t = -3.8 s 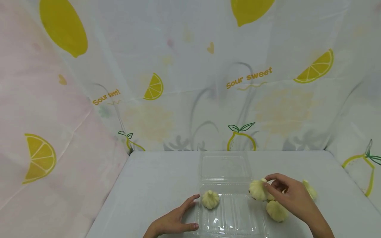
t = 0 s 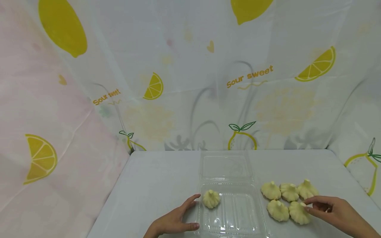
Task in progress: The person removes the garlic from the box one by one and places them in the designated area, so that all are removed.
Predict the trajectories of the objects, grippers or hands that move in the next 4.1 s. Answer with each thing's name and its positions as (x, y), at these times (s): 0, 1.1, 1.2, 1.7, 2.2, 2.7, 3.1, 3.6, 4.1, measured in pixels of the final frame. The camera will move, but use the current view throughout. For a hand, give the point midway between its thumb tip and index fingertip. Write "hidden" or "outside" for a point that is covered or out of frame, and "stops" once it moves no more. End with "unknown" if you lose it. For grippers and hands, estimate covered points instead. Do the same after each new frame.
right hand: (301, 206) (299, 205) (299, 205) (293, 201) (283, 197) (269, 192) (260, 191) (248, 189) (236, 189)

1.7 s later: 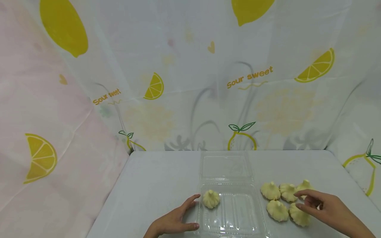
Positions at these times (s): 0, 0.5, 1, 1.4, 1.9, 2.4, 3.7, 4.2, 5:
right hand: (293, 201) (283, 197) (269, 192) (260, 191) (248, 189) (236, 189) (217, 192) (213, 192) (208, 194)

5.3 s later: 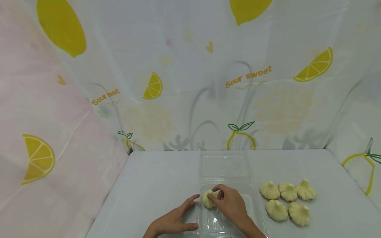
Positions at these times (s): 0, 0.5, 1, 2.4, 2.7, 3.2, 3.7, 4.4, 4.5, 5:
white garlic bulb: (210, 199) (210, 199) (214, 199) (231, 193) (236, 192) (249, 190) (263, 189) (285, 188) (288, 189) (301, 191)
right hand: (207, 195) (208, 194) (211, 194) (230, 190) (236, 189) (250, 186) (265, 184) (288, 182) (292, 182) (305, 183)

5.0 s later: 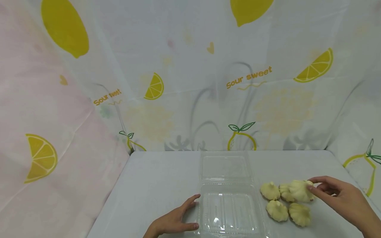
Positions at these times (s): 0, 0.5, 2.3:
white garlic bulb: (301, 191) (311, 195) hidden
right hand: (305, 183) (318, 188) unknown

